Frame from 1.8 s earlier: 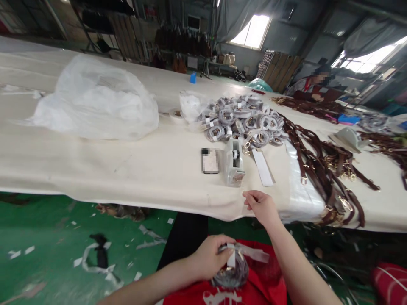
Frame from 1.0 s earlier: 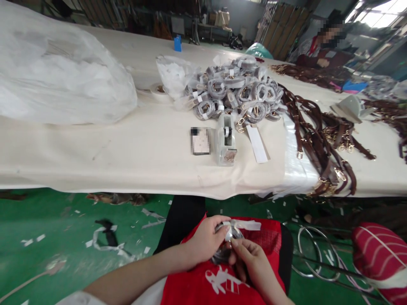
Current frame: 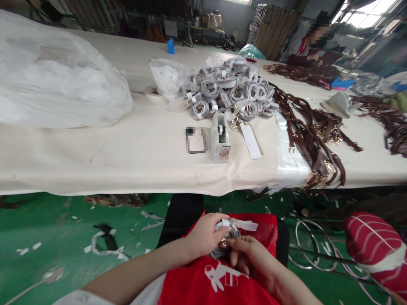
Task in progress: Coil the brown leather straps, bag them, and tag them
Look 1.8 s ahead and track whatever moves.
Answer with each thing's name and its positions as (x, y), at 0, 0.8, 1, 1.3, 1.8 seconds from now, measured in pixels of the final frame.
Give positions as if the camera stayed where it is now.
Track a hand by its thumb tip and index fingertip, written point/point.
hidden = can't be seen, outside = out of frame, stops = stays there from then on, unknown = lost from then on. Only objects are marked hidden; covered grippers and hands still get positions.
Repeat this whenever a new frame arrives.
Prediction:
coiled strap in plastic sleeve: (225, 237) (224, 238) (224, 238) (234, 238) (244, 244)
left hand: (227, 228)/(230, 218) (227, 231)/(229, 222) (224, 230)/(223, 226) (226, 232)/(232, 216) (228, 238)/(236, 225)
right hand: (226, 241)/(222, 252) (236, 238)/(227, 215) (235, 239)/(227, 217) (242, 229)/(236, 217) (235, 225)/(234, 233)

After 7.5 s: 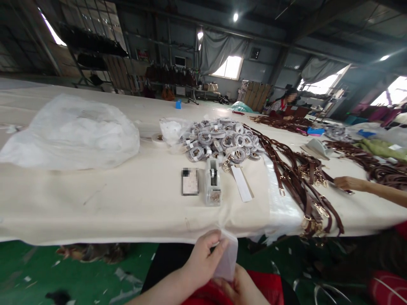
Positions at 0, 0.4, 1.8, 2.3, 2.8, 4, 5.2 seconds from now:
translucent plastic sleeve: (226, 256) (223, 260) hidden hidden (243, 269) outside outside
brown leather strap with gold buckle: hidden hidden hidden hidden (276, 218) (257, 233) (257, 246)
right hand: (216, 279)/(211, 280) (223, 292)/(214, 286) (289, 211)/(287, 209) (308, 192)/(309, 197) (260, 264)/(256, 263) (245, 271)/(237, 265) (235, 291)/outside

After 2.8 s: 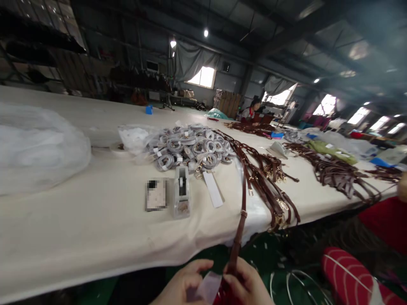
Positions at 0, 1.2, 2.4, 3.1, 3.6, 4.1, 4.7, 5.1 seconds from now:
translucent plastic sleeve: (209, 287) outside outside outside outside outside outside outside
brown leather strap with gold buckle: (242, 222) (223, 242) (223, 257) (226, 263) (227, 264) (228, 270) stops
left hand: outside/(213, 304) outside outside outside outside outside outside outside
right hand: (226, 276)/(223, 276) (211, 289)/(203, 284) outside outside outside outside outside outside

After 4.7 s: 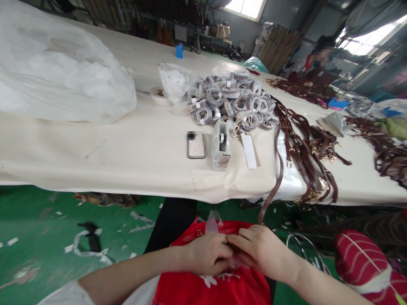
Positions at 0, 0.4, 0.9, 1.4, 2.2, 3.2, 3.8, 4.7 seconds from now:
translucent plastic sleeve: (234, 263) (237, 265) (239, 268) (238, 263) hidden (204, 223) stops
brown leather strap with gold buckle: (262, 216) (261, 216) (262, 216) (264, 221) (266, 219) (264, 229) (261, 230) (273, 232)
left hand: (232, 269)/(225, 268) (233, 272)/(223, 267) (234, 272)/(223, 271) (232, 267)/(225, 264) (246, 261)/(244, 233) (238, 272)/(228, 254) (239, 276)/(229, 257) (242, 275)/(230, 258)
right hand: (236, 254)/(226, 242) (237, 256)/(235, 252) (242, 257)/(239, 252) (248, 255)/(264, 270) (247, 244)/(256, 257) (244, 261)/(260, 271) (240, 267)/(255, 278) (250, 262)/(260, 282)

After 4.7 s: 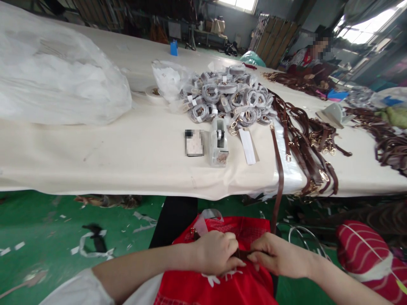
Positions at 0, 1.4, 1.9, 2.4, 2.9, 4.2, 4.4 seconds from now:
translucent plastic sleeve: (203, 221) hidden (239, 240) (233, 241) (247, 233) (239, 209) (238, 217)
brown leather strap with gold buckle: (273, 225) (260, 205) (270, 212) (272, 211) (290, 214) (303, 213) (322, 226)
left hand: (243, 269)/(231, 253) (243, 228)/(242, 226) (257, 224)/(242, 242) (254, 232)/(248, 241) (252, 228)/(250, 234) (245, 217)/(235, 218) (241, 224)/(231, 223)
right hand: (250, 255)/(261, 274) (273, 199)/(251, 194) (252, 214)/(247, 202) (254, 212)/(249, 202) (260, 217)/(254, 211) (274, 214)/(271, 228) (339, 205)/(328, 215)

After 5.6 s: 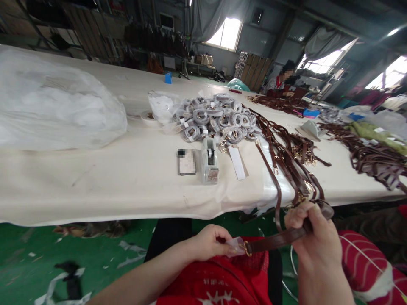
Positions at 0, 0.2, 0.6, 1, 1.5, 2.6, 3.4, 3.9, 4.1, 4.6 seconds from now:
translucent plastic sleeve: (235, 247) (236, 250) (232, 251) (233, 252) (229, 242) (234, 245) (227, 240) (230, 244) (230, 242) hidden
brown leather strap with gold buckle: (286, 237) (284, 232) (286, 237) (280, 232) (253, 219) (263, 228) (266, 227) (261, 221) (262, 219) (283, 208)
left hand: (239, 254)/(237, 253) (239, 245)/(240, 255) (236, 241)/(235, 259) (235, 241)/(237, 257) (233, 228)/(231, 250) (240, 243)/(237, 251) (231, 222)/(234, 245) (235, 230)/(237, 251) (234, 228)/(234, 250) unknown
right hand: (311, 206)/(302, 215) (301, 205)/(297, 211) (314, 209)/(291, 217) (300, 205)/(283, 214) (260, 214)/(243, 209) (270, 220)/(256, 206) (273, 214)/(259, 210) (249, 221)/(236, 214) (254, 218)/(242, 209) (274, 212)/(259, 199)

